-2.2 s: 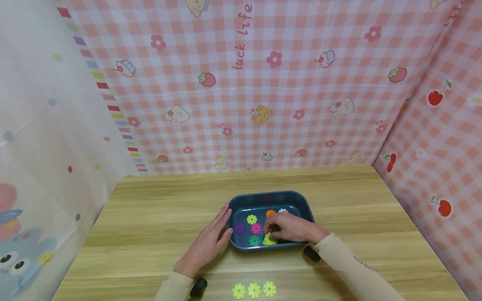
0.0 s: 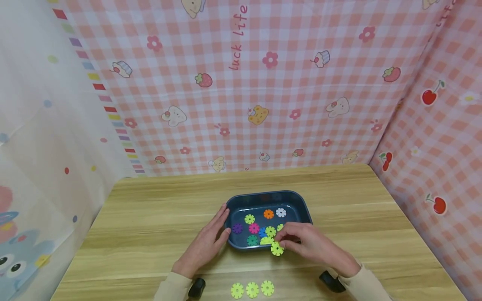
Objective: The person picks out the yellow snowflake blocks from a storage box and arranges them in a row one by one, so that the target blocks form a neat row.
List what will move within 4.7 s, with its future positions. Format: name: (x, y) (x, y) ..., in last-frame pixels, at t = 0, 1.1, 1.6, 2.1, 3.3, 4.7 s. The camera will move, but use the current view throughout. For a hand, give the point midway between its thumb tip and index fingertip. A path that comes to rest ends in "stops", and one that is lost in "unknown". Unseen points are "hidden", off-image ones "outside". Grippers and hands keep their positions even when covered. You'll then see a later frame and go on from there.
yellow snowflake block: (277, 248) (282, 270) (282, 280) (282, 282) stops
right hand: (274, 239) (278, 260) (276, 267) (277, 270) (277, 267) (258, 213)

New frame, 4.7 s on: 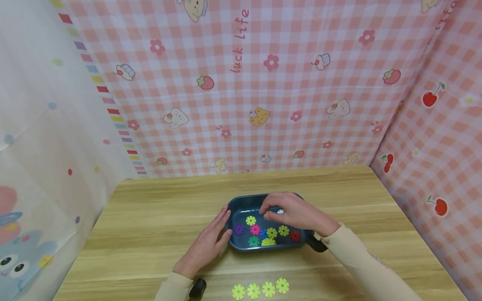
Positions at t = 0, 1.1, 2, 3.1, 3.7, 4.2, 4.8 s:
yellow snowflake block: (251, 221) (251, 221) (251, 221) (254, 221) (255, 221) (256, 217) (260, 209)
right hand: (259, 214) (249, 213) (248, 218) (249, 220) (251, 221) (252, 216) (256, 209)

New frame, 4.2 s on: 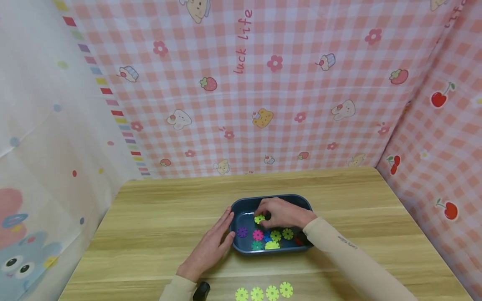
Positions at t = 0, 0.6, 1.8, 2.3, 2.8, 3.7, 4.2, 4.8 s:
yellow snowflake block: (260, 219) (264, 211) (276, 226) (283, 237) (291, 256) (302, 286) stops
right hand: (255, 218) (260, 211) (272, 224) (278, 235) (286, 254) (295, 281) (293, 283) (292, 269)

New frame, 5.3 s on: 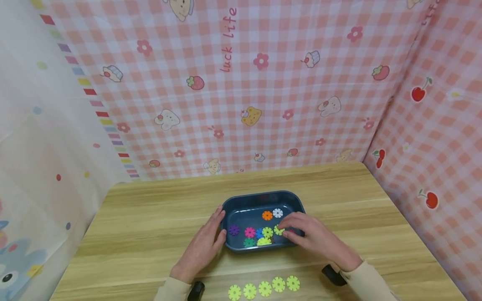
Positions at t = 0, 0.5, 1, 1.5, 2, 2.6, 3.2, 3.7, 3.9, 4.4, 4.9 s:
right hand: (277, 229) (269, 223) (265, 223) (264, 226) (264, 230) (264, 232) (264, 231) (267, 233) (266, 233) (262, 228) (264, 224)

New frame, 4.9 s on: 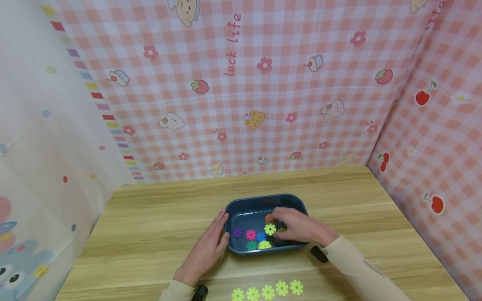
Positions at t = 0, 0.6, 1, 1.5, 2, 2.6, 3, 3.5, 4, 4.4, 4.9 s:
yellow snowflake block: (270, 229) (274, 228) (277, 230) (285, 235) (292, 243) (301, 253) (305, 263) (307, 275) (309, 281) stops
right hand: (267, 227) (272, 226) (275, 228) (282, 233) (290, 241) (298, 251) (301, 259) (301, 271) (302, 276) (304, 278) (299, 270)

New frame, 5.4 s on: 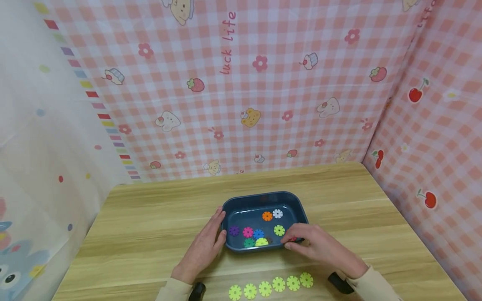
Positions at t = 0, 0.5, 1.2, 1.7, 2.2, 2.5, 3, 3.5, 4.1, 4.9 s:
yellow snowflake block: (261, 242) (261, 242) (261, 242) (260, 241) (260, 238) (260, 237) (261, 237) (263, 231) (269, 229) (280, 232)
right hand: (280, 241) (269, 231) (258, 232) (256, 236) (256, 231) (257, 234) (258, 235) (258, 230) (265, 227) (276, 231)

